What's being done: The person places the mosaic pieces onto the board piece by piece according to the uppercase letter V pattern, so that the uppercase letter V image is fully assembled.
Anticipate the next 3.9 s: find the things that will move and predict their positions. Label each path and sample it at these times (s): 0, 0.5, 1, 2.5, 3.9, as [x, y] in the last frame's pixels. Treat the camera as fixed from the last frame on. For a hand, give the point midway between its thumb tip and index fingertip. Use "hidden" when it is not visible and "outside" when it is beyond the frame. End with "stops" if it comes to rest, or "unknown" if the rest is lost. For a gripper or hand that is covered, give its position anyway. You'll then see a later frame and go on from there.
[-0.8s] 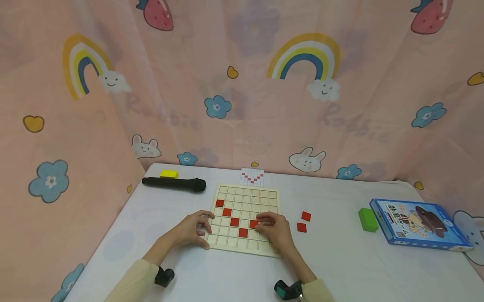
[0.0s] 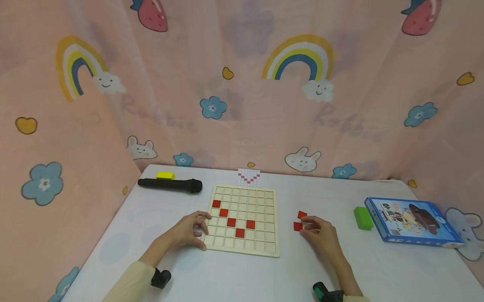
red square mosaic tile: [298, 226] [297, 226] [292, 223] [266, 216] [261, 217]
right hand: [307, 224] [307, 223] [302, 220] [275, 211] [310, 213]

